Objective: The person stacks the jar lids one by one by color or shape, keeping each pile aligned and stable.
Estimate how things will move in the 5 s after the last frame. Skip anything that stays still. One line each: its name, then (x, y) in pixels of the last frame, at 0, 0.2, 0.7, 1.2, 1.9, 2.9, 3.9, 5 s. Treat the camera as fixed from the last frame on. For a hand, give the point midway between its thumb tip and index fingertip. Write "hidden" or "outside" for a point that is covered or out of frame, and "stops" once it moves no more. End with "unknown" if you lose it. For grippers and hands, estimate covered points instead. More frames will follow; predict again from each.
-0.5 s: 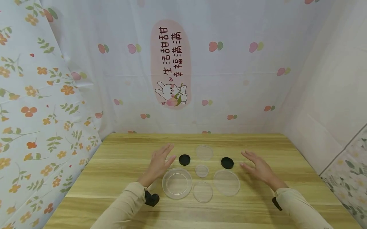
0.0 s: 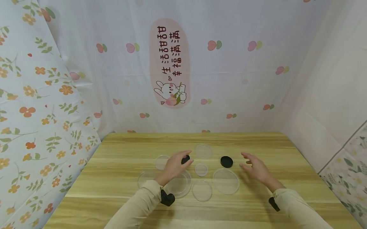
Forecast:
large clear plastic lid: (225, 181) (225, 181) (225, 181) (225, 181) (226, 181) (227, 181) (219, 173) (192, 173)
left hand: (194, 156) (201, 161) (211, 168) (217, 174) (217, 175) (217, 174) (210, 165) (182, 167)
right hand: (243, 159) (243, 162) (241, 168) (238, 173) (237, 176) (239, 176) (231, 167) (203, 166)

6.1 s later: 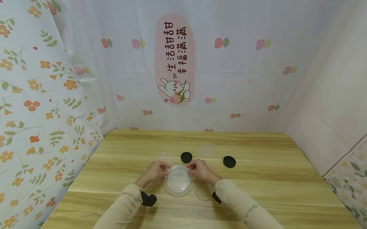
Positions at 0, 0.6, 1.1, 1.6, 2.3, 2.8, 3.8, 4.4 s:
left hand: (170, 172) (170, 173) (171, 173) (170, 172) (179, 167) (192, 161) (204, 149) (206, 153)
right hand: (190, 170) (189, 170) (189, 171) (189, 170) (195, 166) (205, 161) (214, 147) (215, 148)

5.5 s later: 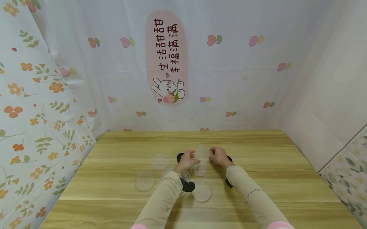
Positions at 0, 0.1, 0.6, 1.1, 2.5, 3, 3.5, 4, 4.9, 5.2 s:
medium clear plastic lid: (201, 155) (201, 155) (202, 155) (201, 155) (198, 151) (196, 152) (189, 159) (183, 168) (176, 178) (176, 178)
left hand: (199, 156) (199, 156) (199, 156) (199, 157) (193, 150) (189, 151) (183, 155) (177, 164) (170, 172) (170, 173)
right hand: (212, 154) (213, 154) (213, 154) (213, 154) (209, 149) (206, 150) (200, 155) (194, 163) (185, 171) (184, 172)

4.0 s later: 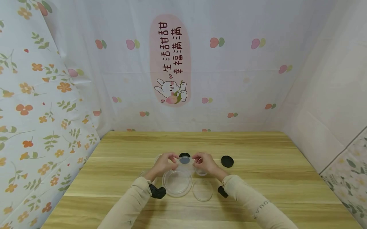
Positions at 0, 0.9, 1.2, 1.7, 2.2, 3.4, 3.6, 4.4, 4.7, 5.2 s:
medium clear plastic lid: (185, 167) (178, 176) (178, 177) (178, 178) (178, 178) stops
left hand: (180, 163) (172, 171) (172, 172) (171, 173) (172, 174) (168, 165) (164, 161) (156, 157) (156, 158) (157, 161)
right hand: (195, 162) (187, 170) (186, 171) (185, 173) (184, 173) (185, 169) (183, 166) (174, 157) (172, 157) (171, 159)

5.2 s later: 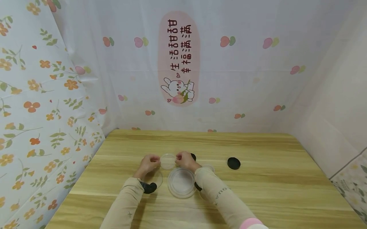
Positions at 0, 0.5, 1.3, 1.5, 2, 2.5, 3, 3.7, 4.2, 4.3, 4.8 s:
small clear plastic lid: (168, 161) (168, 161) (173, 158) (175, 158) (178, 160) (181, 167) (183, 175) (183, 178) stops
left hand: (162, 161) (161, 162) (166, 158) (169, 157) (173, 157) (176, 162) (178, 170) (179, 174) stops
right hand: (176, 159) (176, 159) (182, 155) (183, 154) (187, 155) (188, 161) (189, 168) (189, 173) stops

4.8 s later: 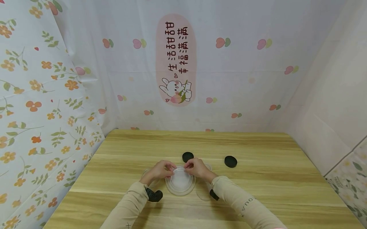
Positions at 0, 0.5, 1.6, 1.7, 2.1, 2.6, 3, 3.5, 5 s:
medium clear plastic lid: (152, 177) (152, 177) (152, 177) (152, 177) (152, 177) (149, 177) (150, 177) (150, 175) (177, 171)
left hand: (177, 172) (176, 171) (150, 163) (148, 164) (145, 169) (144, 172) (144, 174) (143, 172) (169, 167)
right hand: (186, 170) (186, 170) (169, 166) (167, 166) (161, 167) (160, 171) (160, 172) (160, 169) (185, 165)

